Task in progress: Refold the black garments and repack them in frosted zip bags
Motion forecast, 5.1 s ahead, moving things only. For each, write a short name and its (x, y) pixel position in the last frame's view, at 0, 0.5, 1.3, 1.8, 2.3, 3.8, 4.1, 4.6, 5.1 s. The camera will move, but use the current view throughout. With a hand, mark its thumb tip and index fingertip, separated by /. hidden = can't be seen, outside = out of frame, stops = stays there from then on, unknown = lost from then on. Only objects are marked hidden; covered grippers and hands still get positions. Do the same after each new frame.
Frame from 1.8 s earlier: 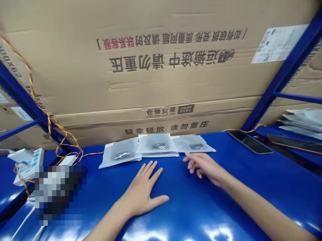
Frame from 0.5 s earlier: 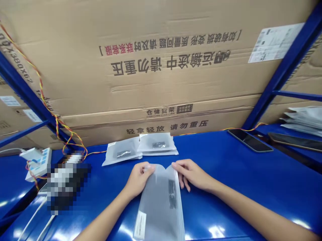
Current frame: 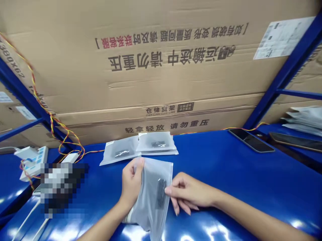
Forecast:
frosted zip bag: (151, 196) (154, 190) (157, 188) (151, 219) (146, 220) (110, 199) stops
black garment: hidden hidden hidden hidden (171, 191) (194, 201) (182, 199) (186, 193) (193, 217)
left hand: (145, 159)/(143, 172) (142, 157)/(140, 173) (144, 156)/(146, 160) (135, 171)/(143, 171) (133, 204)/(126, 187) (166, 204)/(169, 194) (147, 205)/(150, 200) (153, 189)/(157, 181) outside
right hand: (162, 191)/(178, 212) (160, 211)/(185, 233) (168, 173)/(171, 174) (152, 218)/(155, 204) (159, 184)/(165, 171) (217, 199)/(218, 186) (217, 187)/(211, 181) (216, 173)/(215, 172) (263, 210)/(258, 220)

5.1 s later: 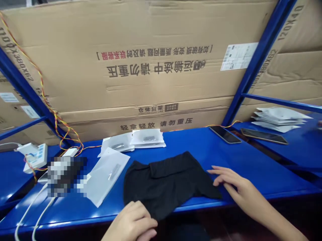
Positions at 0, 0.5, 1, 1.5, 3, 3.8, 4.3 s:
black garment: (169, 184) (166, 191) (169, 196) (169, 189) (166, 192) (165, 177) (175, 176)
left hand: (153, 223)/(159, 228) (148, 218)/(150, 219) (152, 175)/(157, 176) (155, 156)/(152, 157) unknown
right hand: (219, 180)/(217, 188) (204, 205)/(208, 214) (199, 174)/(192, 172) (178, 150)/(180, 150) (223, 205)/(213, 198) (193, 163)/(195, 165) (197, 150)/(197, 150)

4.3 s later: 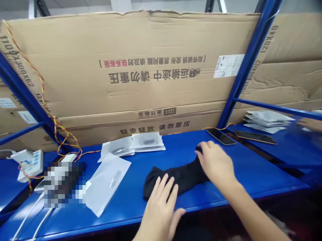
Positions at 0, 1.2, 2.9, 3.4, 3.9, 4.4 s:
frosted zip bag: (106, 183) (106, 183) hidden (148, 179) (158, 177) (143, 177)
black garment: (177, 178) (171, 180) (168, 210) (209, 179) (157, 203) hidden
left hand: (180, 207)/(180, 186) (160, 201)/(166, 190) unknown
right hand: (196, 152)/(197, 152) (185, 181)/(183, 175) (184, 214)/(163, 191) (193, 180)/(201, 166) (161, 194)/(149, 187) (145, 183)/(140, 177)

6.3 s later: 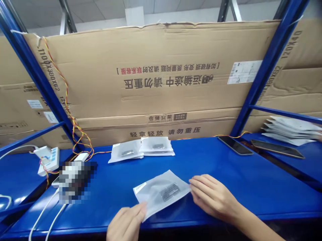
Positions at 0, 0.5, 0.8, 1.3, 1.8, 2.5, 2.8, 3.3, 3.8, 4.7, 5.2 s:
frosted zip bag: (162, 193) (186, 142) (186, 144) (191, 144) stops
frosted zip bag: (155, 145) (155, 145) (155, 145) (157, 144) (155, 177) (171, 196) (174, 193) (167, 183) (172, 190) (129, 189) (110, 185)
black garment: hidden hidden hidden hidden hidden hidden hidden hidden hidden (173, 186) (196, 185)
left hand: (143, 226)/(151, 210) (153, 198)/(160, 192) (154, 199)/(161, 196) (152, 198)/(159, 196) (151, 161)/(154, 161) (167, 162)/(166, 167) (167, 158)/(166, 164) (161, 152)/(159, 159) (168, 157)/(167, 163) (139, 157)/(138, 160) (183, 191)/(185, 183)
right hand: (192, 190)/(184, 187) (199, 145)/(186, 139) (191, 149)/(185, 144) (170, 144)/(166, 144) (168, 161)/(170, 165) (167, 161)/(170, 164) (169, 158)/(175, 164) (182, 184)/(185, 190) (164, 177)/(171, 178) (169, 203)/(167, 187) (219, 172)/(220, 171)

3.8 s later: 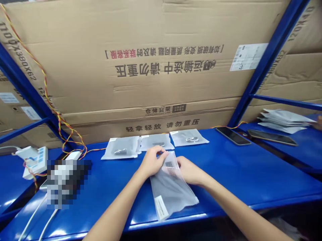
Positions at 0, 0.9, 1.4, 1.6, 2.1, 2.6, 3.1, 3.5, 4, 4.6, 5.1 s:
frosted zip bag: (172, 186) (128, 188) (106, 185) stops
black garment: hidden (174, 182) (198, 179) (195, 179) (177, 177) (177, 171) (186, 192) (186, 192) (181, 191) (183, 188) (185, 196)
left hand: (167, 152)/(166, 158) (136, 154)/(135, 157) (184, 187)/(186, 178) (178, 185)/(178, 173) (142, 180)/(145, 177) (149, 178)/(152, 179) (165, 190)/(168, 189) (164, 162)/(165, 164) (165, 158)/(159, 158) (171, 204)/(169, 195) (148, 209)/(156, 207)
right hand: (164, 174)/(172, 174) (171, 200)/(168, 184) (221, 165)/(222, 163) (204, 178)/(208, 164) (213, 168)/(213, 162) (213, 163)/(210, 161) (219, 186)/(212, 181) (205, 159)/(200, 158) (193, 152)/(195, 154) (226, 184)/(213, 180) (235, 198)/(226, 197)

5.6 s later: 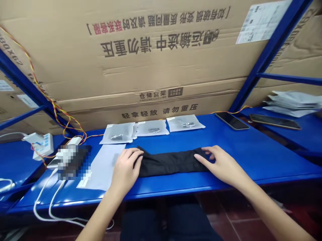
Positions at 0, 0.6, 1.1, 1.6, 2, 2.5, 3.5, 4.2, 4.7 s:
frosted zip bag: (102, 167) (102, 167) (102, 167) (102, 167) (102, 167) (101, 166) (172, 151) (156, 160) (156, 164)
black garment: (170, 163) (178, 160) (163, 161) (168, 162) (162, 161) (162, 162) (162, 183) hidden hidden
left hand: (142, 158)/(146, 156) (169, 184)/(165, 165) (168, 183)/(167, 166) (154, 183)/(159, 183) (137, 190)/(142, 184) (123, 168)/(120, 160) (155, 183)/(173, 159) (145, 179)/(172, 159) (145, 185)/(152, 174)
right hand: (196, 155)/(200, 152) (207, 148)/(209, 146) (179, 157)/(178, 150) (186, 161)/(195, 167) (170, 160)/(165, 154) (153, 184)/(156, 158) (176, 191)/(161, 179) unknown

